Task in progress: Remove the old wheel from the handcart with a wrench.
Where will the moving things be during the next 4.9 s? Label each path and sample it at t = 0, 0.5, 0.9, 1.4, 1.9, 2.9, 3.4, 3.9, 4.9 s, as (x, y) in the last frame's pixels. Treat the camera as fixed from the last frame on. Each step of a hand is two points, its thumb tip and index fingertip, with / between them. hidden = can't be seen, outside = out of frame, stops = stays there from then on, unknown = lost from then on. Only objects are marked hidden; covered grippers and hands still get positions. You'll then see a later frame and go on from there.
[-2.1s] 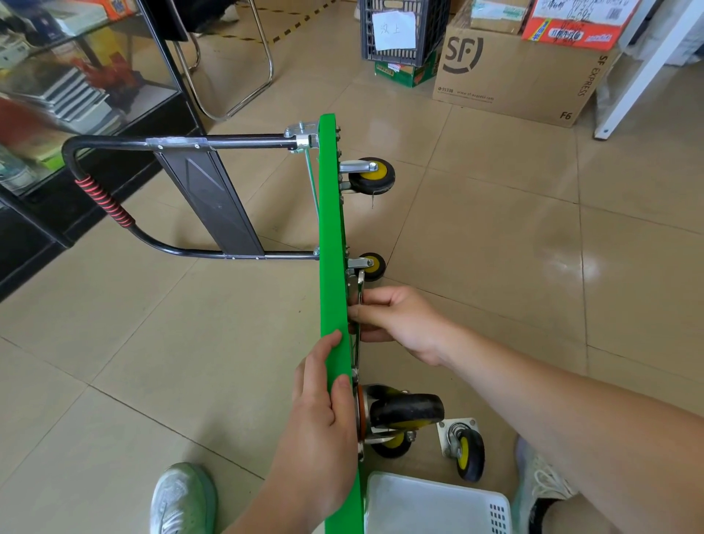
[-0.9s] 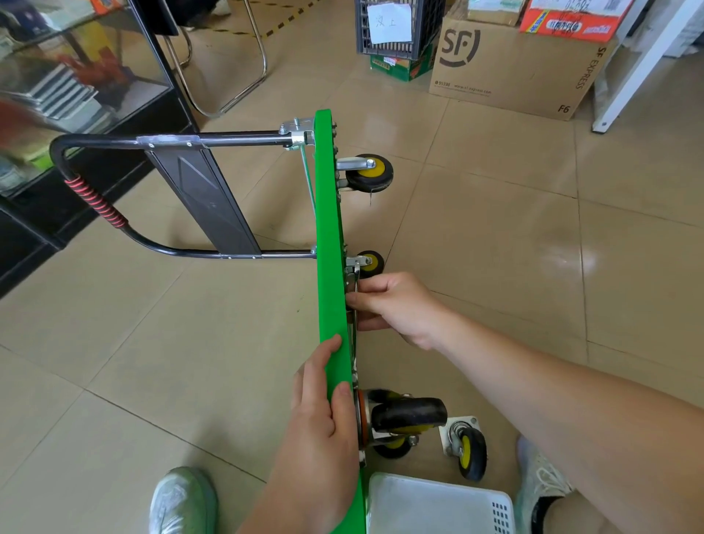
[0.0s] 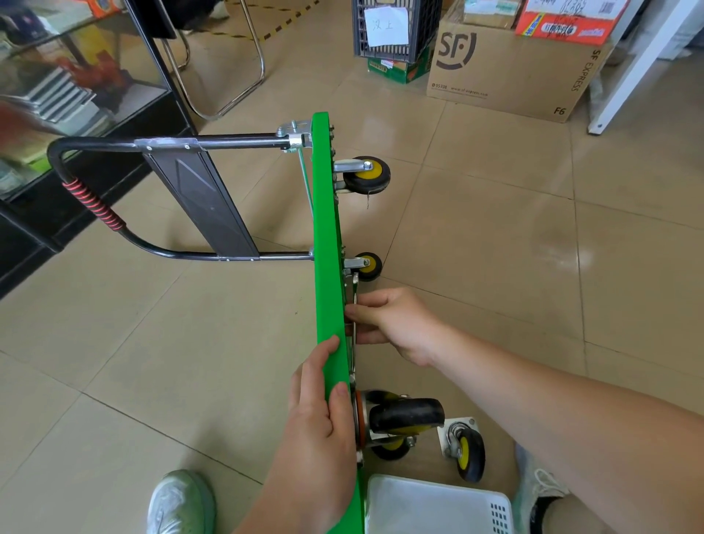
silver combination wrench: (354, 326) (372, 334) (368, 317) (357, 318) (357, 321) (358, 338) (383, 317) (358, 322) (355, 328)
left hand: (337, 379)/(345, 340) (337, 375)/(346, 342) (335, 376)/(344, 340) (335, 379)/(345, 341) (337, 377)/(346, 340) (335, 377)/(338, 333) (333, 377)/(340, 337) (334, 375)/(334, 324) (333, 375)/(334, 324)
right hand: (345, 312)/(342, 307) (364, 339)/(360, 321) (362, 299)/(359, 289) (349, 294)/(345, 290) (350, 305)/(345, 302) (350, 344)/(345, 327) (381, 300)/(377, 287) (351, 302)/(348, 300) (346, 309)/(342, 307)

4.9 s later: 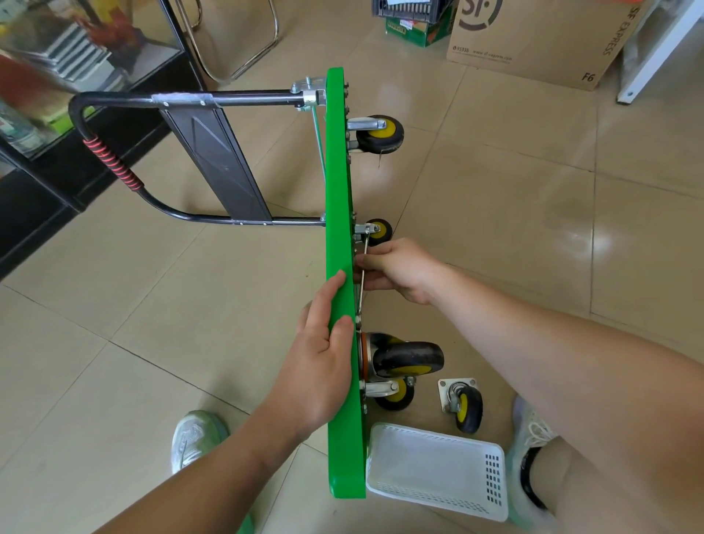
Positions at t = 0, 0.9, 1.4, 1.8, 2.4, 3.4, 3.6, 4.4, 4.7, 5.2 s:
silver combination wrench: (363, 281) (383, 258) (365, 267) (361, 273) (372, 294) (369, 273) (364, 278) (380, 276) (382, 260) (361, 278)
right hand: (355, 262)/(351, 261) (380, 240)/(378, 229) (355, 248)/(355, 242) (353, 258)/(350, 255) (364, 303)/(359, 283) (365, 255)/(364, 248) (356, 264)/(354, 260) (378, 277)/(376, 258) (380, 241)/(378, 232) (352, 262)/(350, 262)

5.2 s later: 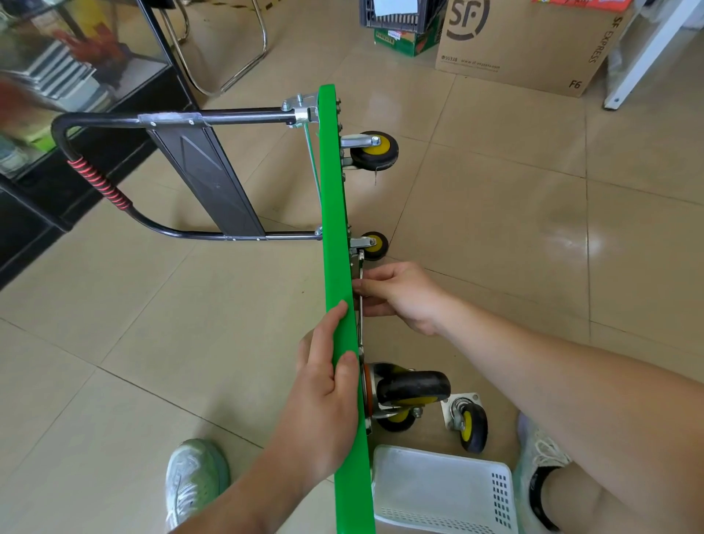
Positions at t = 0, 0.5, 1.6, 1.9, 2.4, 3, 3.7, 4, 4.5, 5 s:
silver combination wrench: (361, 303) (379, 327) (360, 302) (361, 302) (383, 313) (370, 296) (366, 300) (361, 304) (375, 320) (388, 294)
right hand: (351, 287)/(349, 285) (375, 340)/(370, 318) (350, 285)/(348, 282) (353, 291)/(351, 282) (381, 312)/(378, 293) (362, 272)/(363, 263) (360, 281)/(358, 276) (353, 290)/(353, 287) (371, 329)/(366, 310) (387, 284)/(386, 266)

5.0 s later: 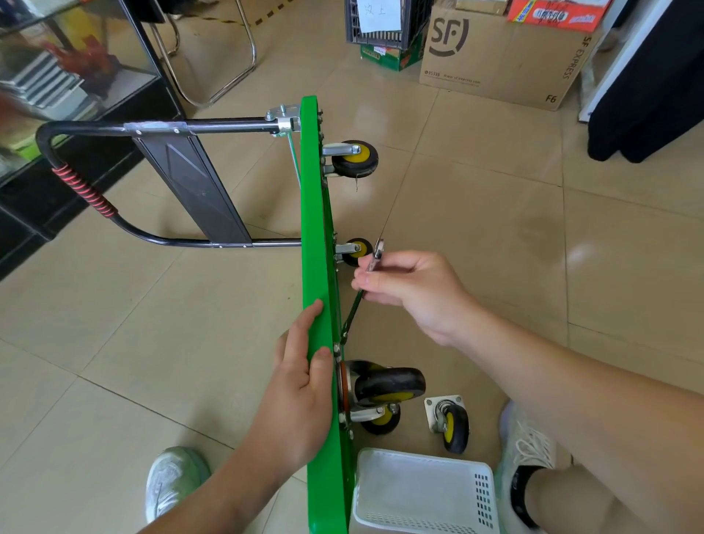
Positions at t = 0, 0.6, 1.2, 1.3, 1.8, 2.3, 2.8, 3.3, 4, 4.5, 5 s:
silver combination wrench: (362, 293) (342, 303) (345, 300) (349, 311) (353, 289) (338, 304) (357, 324) (350, 296) (343, 300) (352, 323) (355, 293)
right hand: (361, 283)/(360, 266) (333, 280)/(333, 277) (339, 294)/(337, 281) (344, 322)/(341, 303) (350, 271)/(349, 257) (330, 290)/(328, 286) (352, 340)/(347, 316) (342, 276)/(343, 265) (334, 279)/(333, 276) (350, 338)/(342, 316) (350, 274)/(350, 262)

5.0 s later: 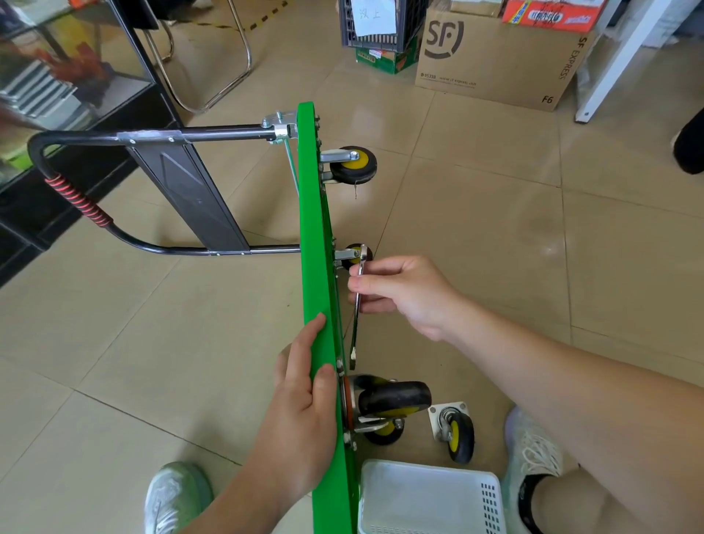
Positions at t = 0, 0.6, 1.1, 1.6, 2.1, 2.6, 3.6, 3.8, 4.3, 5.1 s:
silver combination wrench: (357, 306) (342, 312) (340, 311) (369, 301) (346, 309) (352, 330) (344, 284) (340, 300) (362, 350) (351, 372)
right hand: (352, 286)/(351, 273) (333, 290)/(332, 285) (336, 301)/(331, 288) (368, 296)/(365, 275) (338, 289)/(337, 279) (347, 339)/(342, 320) (336, 265)/(334, 253) (331, 279)/(327, 270) (355, 370)/(348, 337) (340, 360)/(336, 342)

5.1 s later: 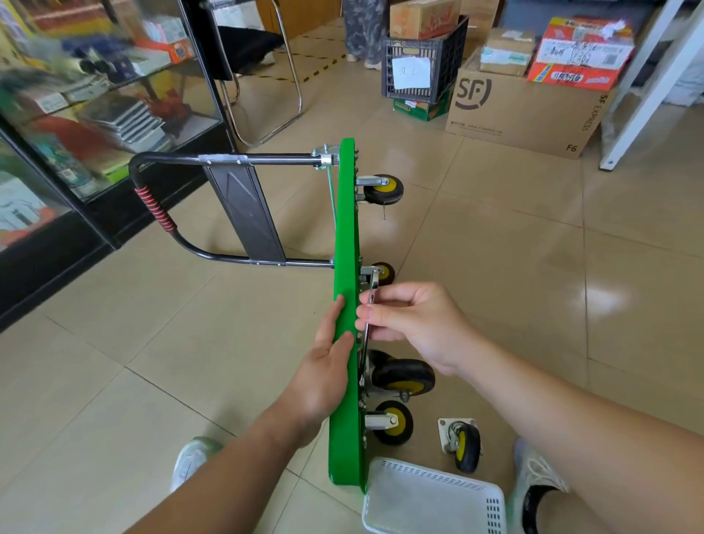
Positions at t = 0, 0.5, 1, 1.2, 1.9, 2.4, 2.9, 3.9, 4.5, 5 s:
silver combination wrench: (368, 325) (364, 333) (365, 343) (365, 347) (359, 463) (393, 384) (375, 331) (371, 442) (383, 338) (373, 343)
left hand: (347, 328)/(347, 289) (353, 319)/(346, 290) (350, 323)/(346, 292) (349, 321)/(344, 291) (343, 326)/(341, 294) (347, 328)/(346, 295) (343, 327)/(343, 294) (350, 333)/(345, 296) (350, 361)/(344, 319) (349, 363)/(346, 324)
right hand: (361, 315)/(359, 301) (350, 338)/(346, 322) (354, 339)/(346, 325) (354, 349)/(343, 343) (366, 446)/(345, 448) (382, 383)/(378, 376) (370, 315)/(367, 300) (368, 438)/(355, 417) (378, 325)/(374, 310) (367, 330)/(366, 315)

